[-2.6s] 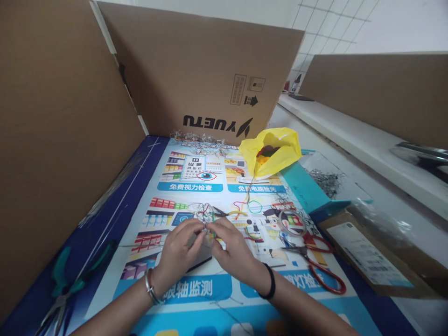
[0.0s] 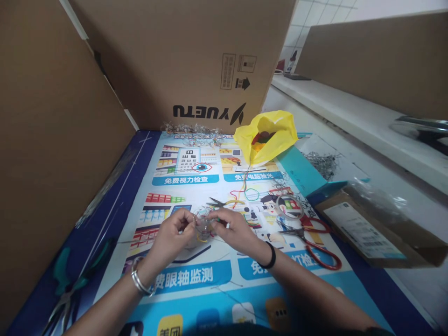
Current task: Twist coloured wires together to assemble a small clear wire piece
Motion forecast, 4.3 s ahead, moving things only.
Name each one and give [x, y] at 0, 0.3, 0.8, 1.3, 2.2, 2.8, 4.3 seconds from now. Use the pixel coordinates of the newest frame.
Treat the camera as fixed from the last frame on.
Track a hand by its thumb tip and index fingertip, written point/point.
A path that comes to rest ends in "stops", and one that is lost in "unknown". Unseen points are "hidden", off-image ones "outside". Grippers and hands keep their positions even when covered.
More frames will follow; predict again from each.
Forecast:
small wire piece with coloured strands: [203, 227] [202, 225] [202, 214] [203, 214] [203, 214] [204, 215] [206, 211]
left hand: [196, 224]/[193, 225] [198, 221]/[191, 222] [191, 213]/[187, 218] [190, 212]/[185, 216] [190, 215]/[185, 219] [191, 216]/[185, 220] [196, 228]/[198, 231]
right hand: [215, 222]/[205, 221] [214, 220]/[204, 220] [220, 213]/[213, 208] [222, 212]/[215, 212] [222, 213]/[214, 214] [222, 214]/[213, 214] [219, 216]/[215, 209]

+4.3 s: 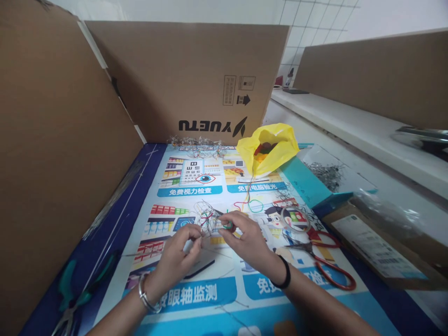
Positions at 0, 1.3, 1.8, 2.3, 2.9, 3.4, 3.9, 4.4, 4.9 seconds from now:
left hand: [200, 242]/[202, 244] [198, 238]/[203, 242] [196, 235]/[199, 241] [197, 234]/[197, 231] [197, 236]/[199, 235] [198, 236]/[202, 236] [199, 233]/[199, 230] [198, 235]/[201, 231] [199, 228]/[200, 227]

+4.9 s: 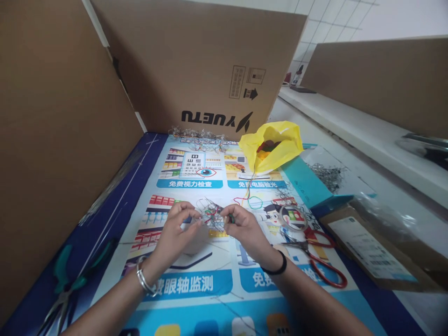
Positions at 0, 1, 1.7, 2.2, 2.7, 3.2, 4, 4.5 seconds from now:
small wire piece with coloured strands: [212, 217] [213, 219] [213, 222] [215, 223] [216, 226] [214, 225] [214, 230] [216, 232]
left hand: [198, 220]/[200, 220] [201, 227]/[200, 227] [202, 232]/[203, 234] [192, 221]/[198, 218] [210, 220]/[207, 221] [206, 220]/[200, 214] [209, 228]/[202, 225] [211, 228]/[194, 231]
right hand: [226, 226]/[223, 217] [226, 222]/[223, 219] [229, 222]/[225, 219] stops

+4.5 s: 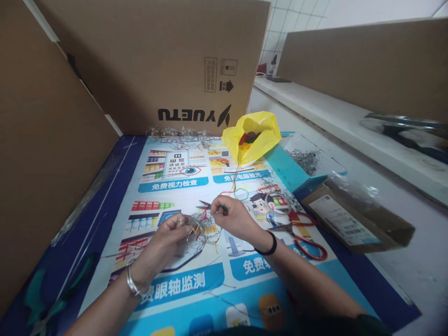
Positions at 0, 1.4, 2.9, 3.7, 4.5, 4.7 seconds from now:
small wire piece with coloured strands: [202, 229] [197, 226] [194, 227] [193, 220] [196, 222] [196, 224]
left hand: [195, 226]/[179, 232] [183, 219]/[180, 220] [176, 217]/[174, 217] [173, 216]/[171, 215] [176, 218]/[173, 218] [177, 219]/[173, 219]
right hand: [218, 217]/[213, 215] [218, 219]/[210, 217] [206, 232]/[211, 231] [205, 229]/[203, 227] [210, 224]/[214, 224] [212, 225]/[213, 224]

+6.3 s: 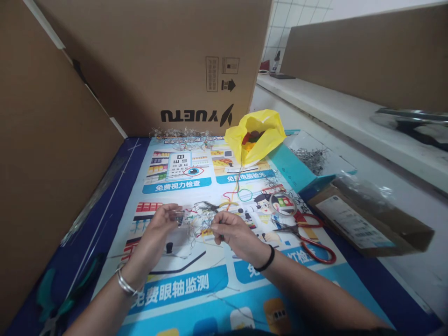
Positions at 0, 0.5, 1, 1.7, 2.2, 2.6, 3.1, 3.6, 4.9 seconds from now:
small wire piece with coloured strands: [199, 224] [205, 224] [205, 221] [204, 216] [205, 219] stops
left hand: [183, 219]/[179, 207] [201, 231]/[206, 219] [201, 234]/[203, 221] [197, 229]/[199, 225] [197, 232]/[199, 227] [197, 232]/[199, 228] [196, 233]/[199, 230] [197, 237]/[200, 232] [194, 238]/[196, 237]

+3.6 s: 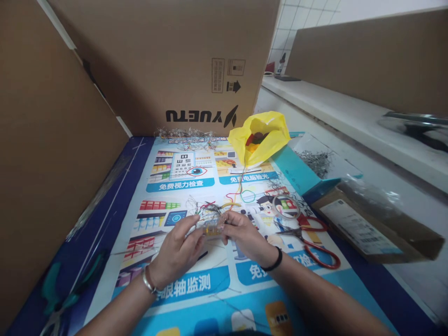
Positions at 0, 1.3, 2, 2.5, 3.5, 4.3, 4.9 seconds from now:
left hand: [199, 237]/[203, 232] [197, 238]/[200, 237] [195, 240]/[197, 245] [196, 244]/[201, 248] [195, 227]/[195, 224] [202, 231]/[209, 226] [205, 216]/[206, 219]
right hand: [219, 228]/[223, 227] [220, 230]/[223, 228] [222, 233]/[224, 231] [222, 230]/[224, 227] [222, 227]/[225, 227] [223, 227]/[225, 229] [223, 219]/[223, 223]

